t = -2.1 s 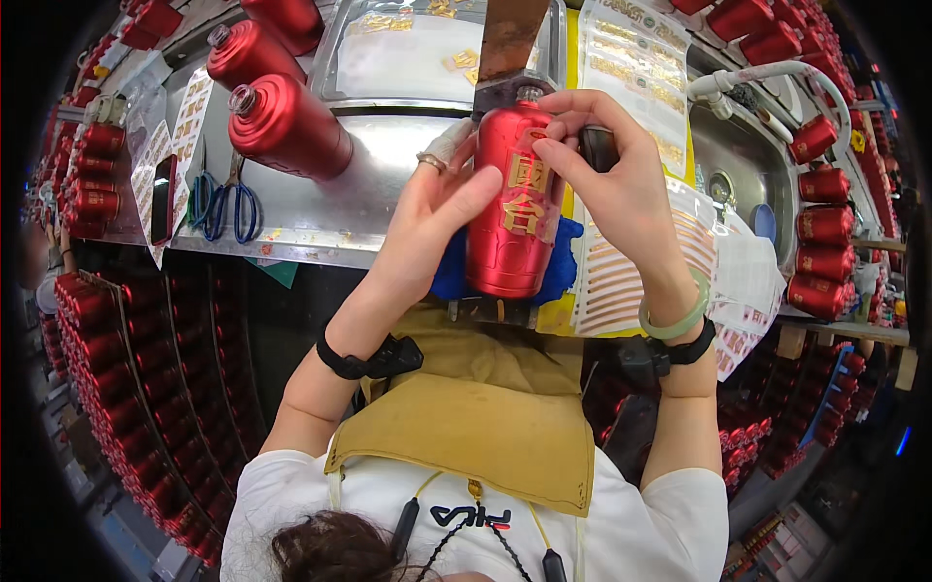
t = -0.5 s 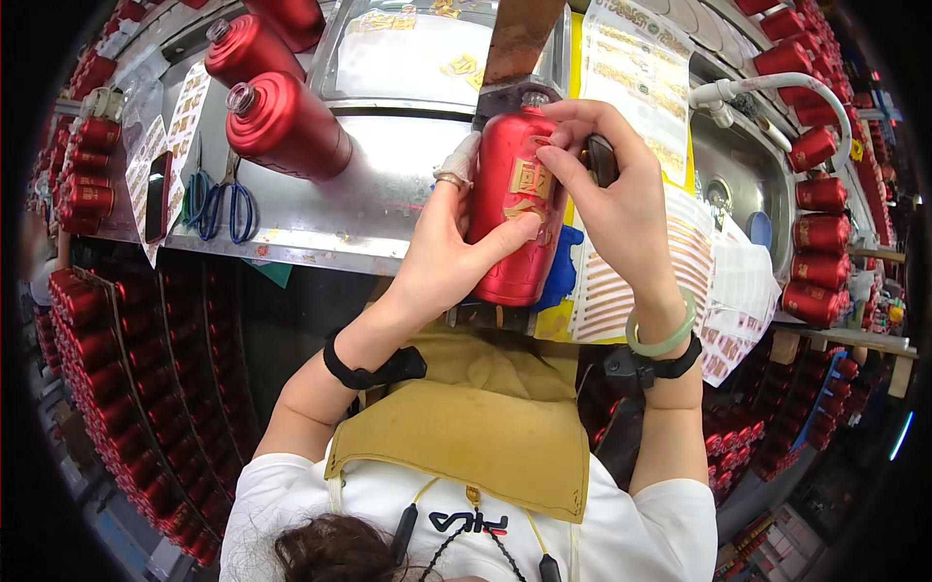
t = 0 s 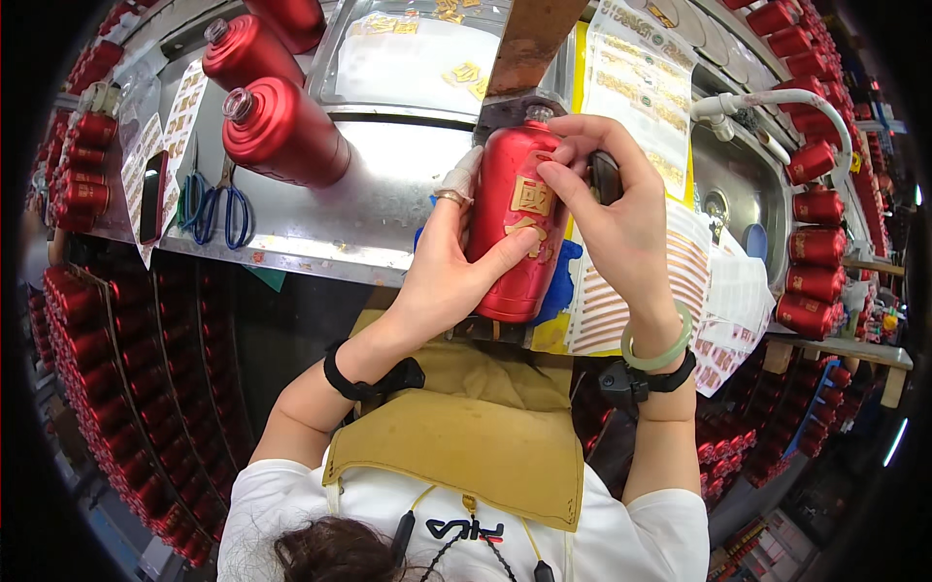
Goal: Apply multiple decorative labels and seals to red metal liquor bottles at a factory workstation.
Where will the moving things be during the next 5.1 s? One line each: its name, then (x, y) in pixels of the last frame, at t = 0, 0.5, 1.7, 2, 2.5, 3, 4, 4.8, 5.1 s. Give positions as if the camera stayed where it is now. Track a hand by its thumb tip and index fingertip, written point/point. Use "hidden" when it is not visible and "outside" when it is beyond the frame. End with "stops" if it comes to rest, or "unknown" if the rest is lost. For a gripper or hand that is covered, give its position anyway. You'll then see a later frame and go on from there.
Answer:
dark squeegee card: (604, 176) (605, 175) (603, 204) (602, 205) (604, 184) (603, 181) (596, 211) (598, 216) (594, 237)
left hand: (538, 234)/(491, 149) (536, 236)/(487, 153) (521, 185)/(493, 134) (523, 185)/(497, 134) (542, 150)/(522, 125) (527, 141)/(517, 121) (524, 199)/(492, 137) (525, 229)/(487, 148) (517, 222)/(489, 150)
right hand: (548, 165)/(554, 130) (550, 167)/(554, 129) (549, 168)/(558, 143) (570, 140)/(557, 141) (549, 161)/(556, 147) (556, 151)/(556, 148) (538, 187)/(565, 147) (544, 194)/(567, 146) (536, 236)/(576, 158)

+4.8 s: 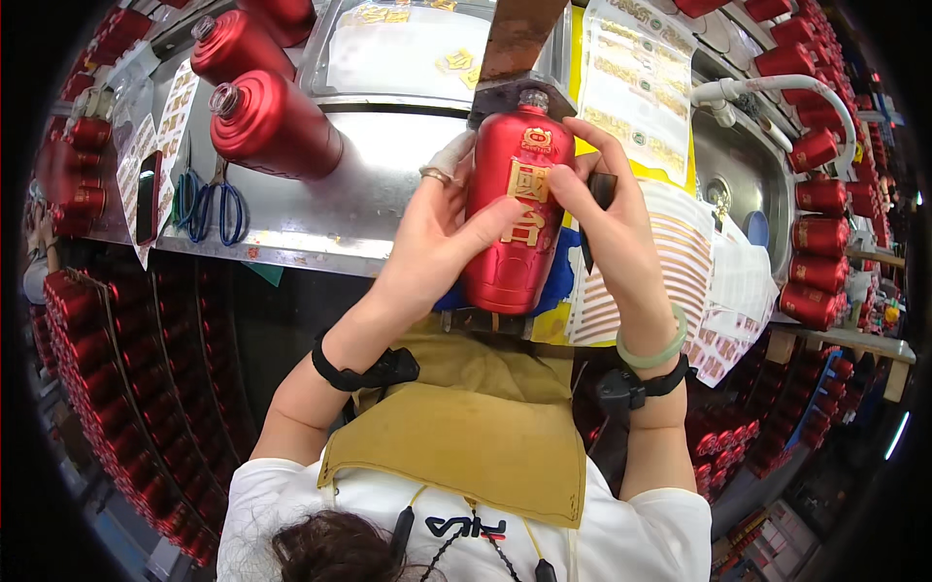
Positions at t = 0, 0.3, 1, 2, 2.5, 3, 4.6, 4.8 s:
gold Chinese character decal: (527, 195) (531, 192) (532, 206) (529, 188) (524, 216) (531, 195) stops
dark squeegee card: (599, 201) (595, 223) hidden (629, 179) (534, 149) (476, 305) (463, 275) (523, 131)
left hand: (522, 214)/(483, 133) (514, 207)/(484, 135) (477, 176)/(495, 152) (545, 306)/(568, 215) (494, 154)/(489, 105) (410, 141)/(461, 124) (404, 115)/(458, 100) (392, 116)/(458, 106)
right hand: (542, 178)/(565, 129) (535, 222)/(575, 142) (542, 298)/(510, 299) (641, 177)/(645, 149) (556, 197)/(534, 177) (502, 248)/(484, 234) (493, 272)/(467, 264) (536, 161)/(529, 137)

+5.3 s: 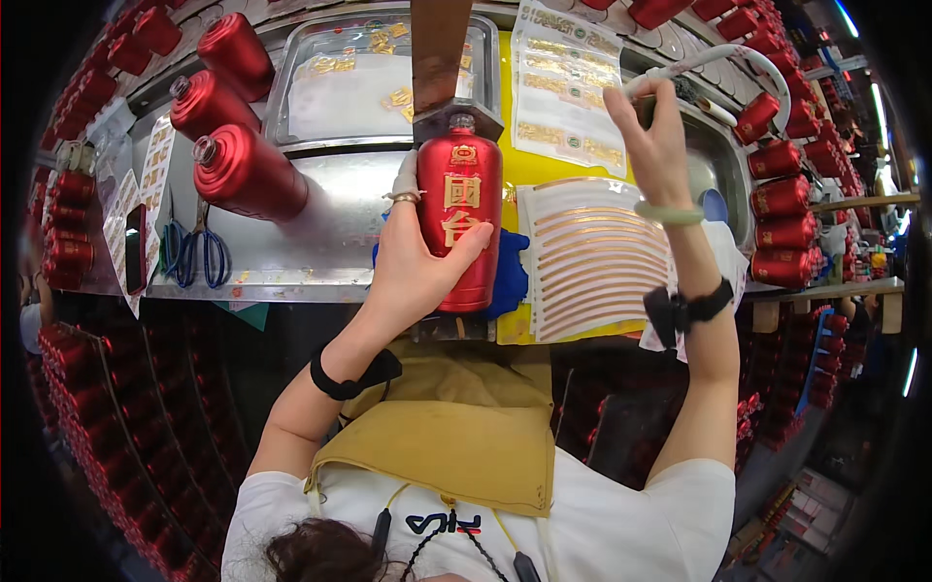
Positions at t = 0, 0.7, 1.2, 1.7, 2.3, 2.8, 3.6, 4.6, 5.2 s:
gold Chinese character decal: (462, 201) (463, 202) (463, 202) (463, 202) (463, 202) (463, 202) (463, 202) (428, 202) (464, 202)
dark squeegee card: (644, 108) (609, 184) (567, 264) (547, 257) (547, 257) (547, 254) (542, 271) (501, 258) (544, 257)
gold dragon band decal with green seal: (572, 143) (600, 140) (466, 270) (469, 259) (468, 258) (467, 259) (471, 261) (444, 254) (462, 261)
left hand: (485, 230)/(431, 156) (386, 176)/(357, 121) (430, 264)/(446, 226) (426, 253)/(408, 224) (425, 251)/(412, 217) (425, 252)/(411, 216) (421, 291)/(391, 220) (448, 284)/(415, 216) (458, 291)/(422, 210)
right hand: (602, 104)/(622, 107) (630, 149)/(643, 152) (510, 275)/(521, 273) (503, 261)/(510, 259) (501, 262)/(510, 258) (504, 261)/(514, 245) (495, 284)/(524, 221) (514, 242)/(519, 216) (546, 239)/(552, 225)

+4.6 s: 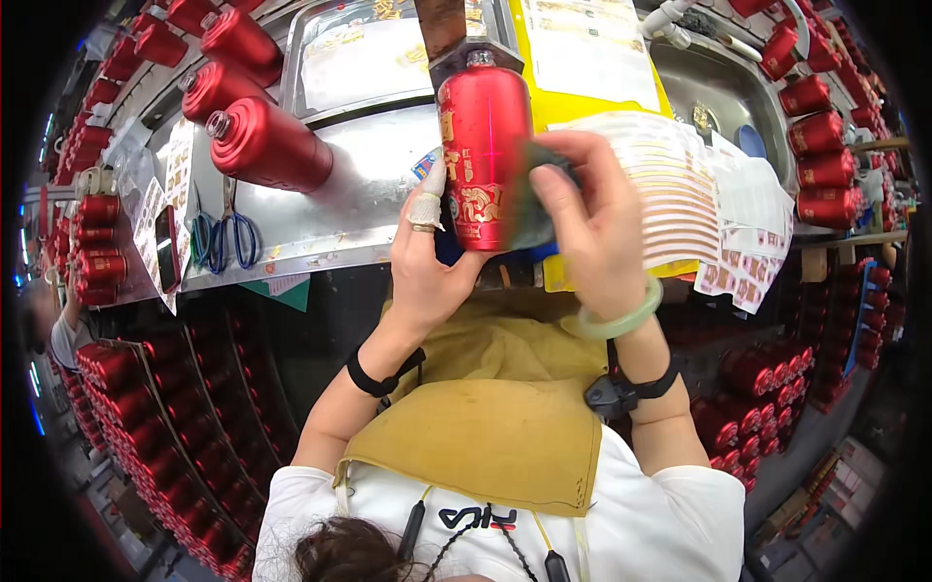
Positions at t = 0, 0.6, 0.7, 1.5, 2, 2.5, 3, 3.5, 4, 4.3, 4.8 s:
red metal liquor bottle: (486, 154) (488, 158) (487, 159) (486, 152) (487, 156) (485, 158) (482, 156) (487, 162) (477, 149) (483, 147) (485, 127)
gold Chinese character decal: (450, 141) (488, 134) (490, 133) (488, 131) hidden hidden hidden hidden hidden hidden hidden
dark squeegee card: (536, 192) (584, 195) (583, 192) (572, 206) (595, 194) (555, 208) (492, 228) (511, 132) (581, 142) (616, 150) (625, 160)
gold dragon band decal with green seal: (478, 201) (497, 205) (498, 203) (502, 201) (509, 197) (510, 199) (507, 191) (505, 203) (488, 201) (495, 195) (508, 186)
left hand: (485, 233)/(441, 163) (497, 238)/(447, 153) (498, 237)/(449, 152) (496, 233)/(520, 219) (483, 238)/(439, 157) (498, 188)/(447, 124) (519, 245)/(435, 140) (500, 243)/(438, 159) (495, 235)/(454, 134) (516, 230)/(532, 210) (532, 227)/(541, 211)
right hand: (548, 173)/(550, 146) (583, 176)/(588, 161) (590, 174)/(592, 160) (585, 183)/(582, 167) (602, 181)/(606, 145) (564, 194)/(567, 171) (531, 222)/(518, 218) (526, 175)/(524, 163) (508, 267)/(497, 245) (626, 136)/(639, 123) (639, 139)/(648, 127)

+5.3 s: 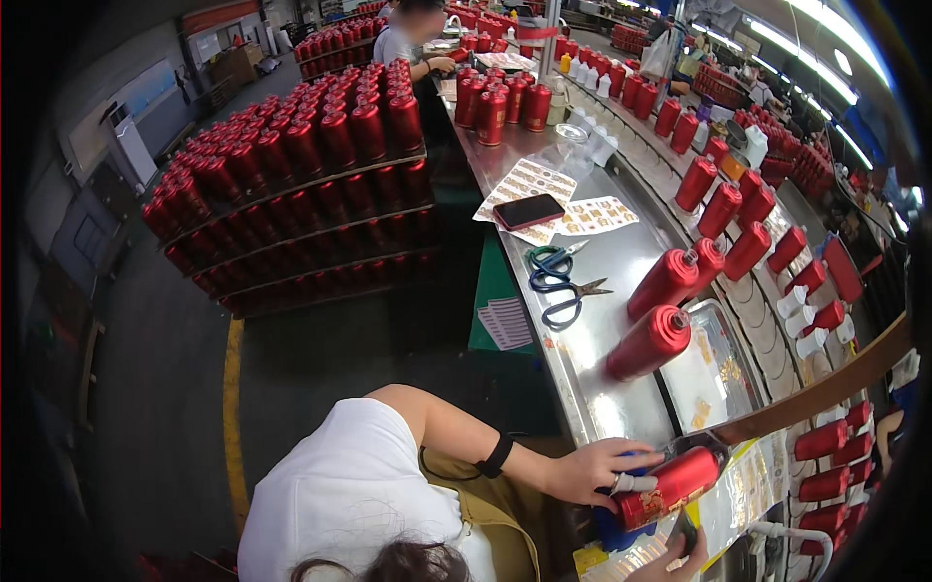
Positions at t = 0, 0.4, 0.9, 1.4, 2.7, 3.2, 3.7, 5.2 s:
gold Chinese character decal: hidden hidden hidden hidden (683, 471) (675, 468) (670, 456) hidden
dark squeegee card: (683, 533) (692, 519) (630, 511) (696, 481) (670, 491) (710, 468) (637, 495) hidden
gold dragon band decal with green seal: (651, 505) (651, 504) hidden hidden (632, 495) (634, 490) (630, 475) (647, 497)
left hand: (616, 503)/(653, 481) (620, 511)/(665, 470) (630, 521)/(672, 461) (620, 504)/(658, 443) (606, 504)/(654, 437) (612, 513)/(665, 436) (613, 507)/(665, 441) (615, 511)/(676, 459)
right hand: (690, 532)/(697, 531) (688, 515)/(694, 508) (645, 508)/(655, 497) (687, 496)/(698, 480) (662, 502)/(681, 493) (696, 483)/(705, 475) (652, 509)/(659, 502) (687, 542)/(699, 553)

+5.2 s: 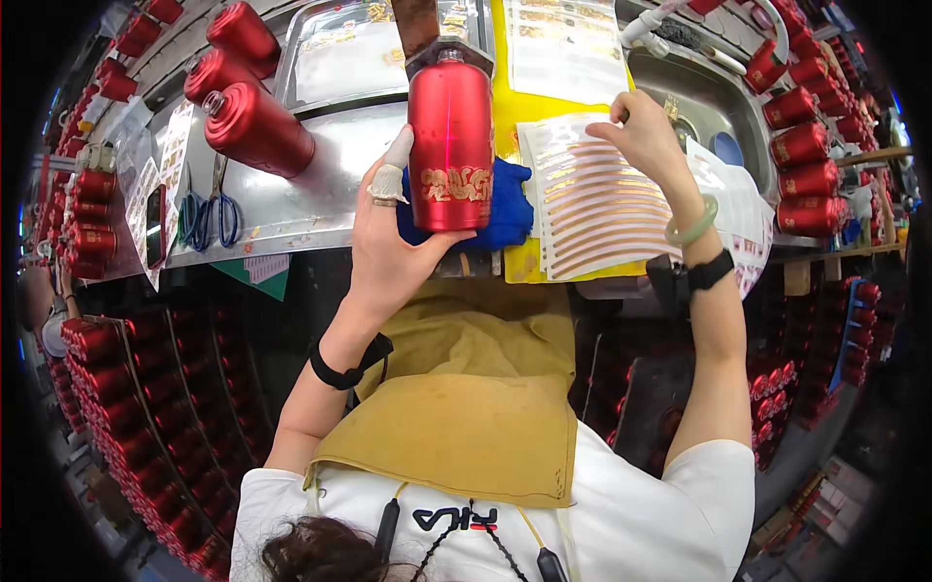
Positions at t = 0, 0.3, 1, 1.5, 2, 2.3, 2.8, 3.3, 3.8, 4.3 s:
dark squeegee card: hidden hidden (582, 199) (548, 232) (547, 230) (546, 230) (544, 230) (547, 230) (573, 228) (579, 226)
thin gold strip decal: (580, 127) (574, 121) (518, 190) (479, 222) (473, 224) (472, 224) (465, 224) (485, 224) (488, 224) (495, 223)
left hand: (463, 227)/(409, 133) (455, 224)/(398, 145) (458, 222)/(404, 148) (449, 218)/(406, 152) (443, 220)/(405, 155) (444, 219)/(405, 155) (421, 222)/(388, 170) (452, 227)/(459, 216) (440, 225)/(448, 218) (441, 222)/(449, 214)
right hand: (586, 129)/(613, 120) (596, 119)/(597, 111) (531, 204)/(537, 206) (496, 233)/(500, 234) (497, 224)/(503, 227) (497, 224)/(501, 225) (496, 223)/(499, 226) (501, 223)/(504, 226) (523, 228)/(529, 230) (532, 224)/(538, 228)

